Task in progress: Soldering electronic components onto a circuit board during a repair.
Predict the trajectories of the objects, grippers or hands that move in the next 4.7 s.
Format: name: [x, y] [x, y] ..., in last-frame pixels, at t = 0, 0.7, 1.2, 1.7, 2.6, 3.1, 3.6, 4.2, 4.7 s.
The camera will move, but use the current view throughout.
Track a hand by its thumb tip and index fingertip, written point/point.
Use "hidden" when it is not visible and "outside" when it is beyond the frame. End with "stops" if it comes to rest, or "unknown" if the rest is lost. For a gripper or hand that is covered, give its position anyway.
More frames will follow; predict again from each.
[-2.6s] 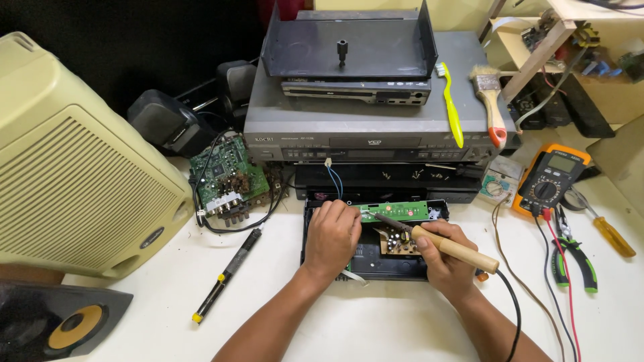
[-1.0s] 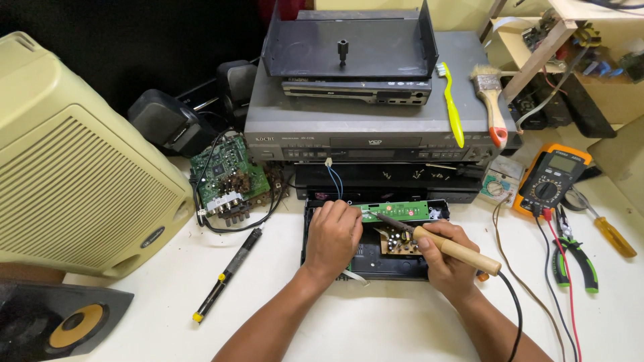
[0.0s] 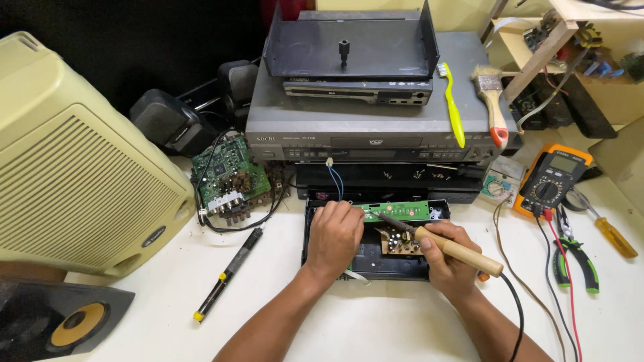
wooden-handled soldering iron: [434, 240] [432, 251] [411, 275] [425, 259] [421, 255] [417, 254] [411, 253] stops
small green spool of solder wire: hidden hidden hidden [354, 249] [325, 227] [319, 228] [320, 226] stops
left hand: [362, 214]/[361, 215] [371, 223]/[368, 223] [400, 267]/[395, 264] [382, 247]/[376, 251] [336, 219]/[332, 223] [333, 221]/[327, 226] [330, 217]/[328, 219] stops
right hand: [426, 239]/[429, 227] [420, 252]/[424, 233] [402, 284]/[396, 278] [411, 260]/[408, 257] [412, 257]/[410, 237] [408, 258]/[407, 239] [402, 257]/[402, 238] stops

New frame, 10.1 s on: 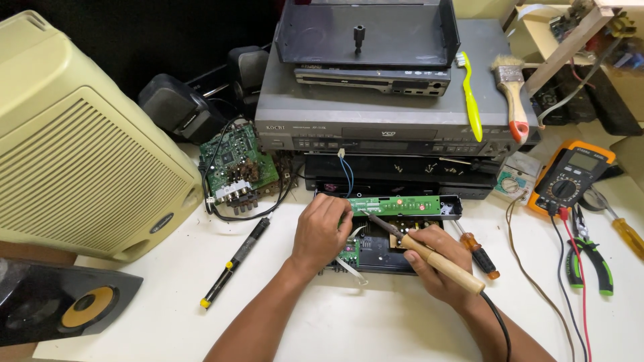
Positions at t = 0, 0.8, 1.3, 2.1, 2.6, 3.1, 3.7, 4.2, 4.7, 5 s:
wooden-handled soldering iron: [420, 250] [426, 252] [421, 260] [430, 260] [422, 259] [424, 259] [429, 257] [413, 261] stops
small green spool of solder wire: hidden [350, 239] [363, 250] [365, 253] [364, 250] [365, 252] [362, 252] [367, 252] stops
left hand: [347, 211]/[347, 212] [376, 233]/[368, 232] [391, 247]/[381, 243] [391, 248]/[383, 246] [391, 248]/[383, 244] [393, 251]/[385, 247] [389, 248]/[382, 243] [389, 247]/[387, 245] [396, 250]/[388, 253] [393, 247]/[392, 247]
right hand: [409, 253]/[411, 235] [410, 256]/[415, 251] [403, 256]/[409, 258] [410, 258]/[420, 258] [405, 258]/[410, 253] [409, 259]/[413, 255] [407, 263]/[419, 258] [403, 262]/[402, 261] [401, 258]/[403, 254] [399, 255]/[402, 249]

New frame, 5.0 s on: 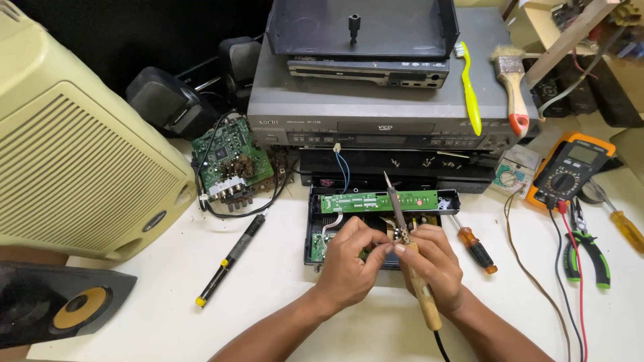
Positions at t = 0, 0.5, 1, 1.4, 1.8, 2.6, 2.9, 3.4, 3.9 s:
wooden-handled soldering iron: [412, 253] [419, 246] [433, 238] [425, 237] [417, 237] stops
small green spool of solder wire: [363, 252] [359, 244] [328, 215] [330, 215] [331, 215] [331, 216] [332, 216] hidden hidden
left hand: [390, 244]/[388, 243] [380, 236]/[376, 240] [340, 203]/[338, 205] stops
right hand: [395, 251]/[398, 246] [404, 243]/[407, 237] [423, 239]/[422, 223] [412, 238]/[414, 219] [405, 238]/[408, 220] stops

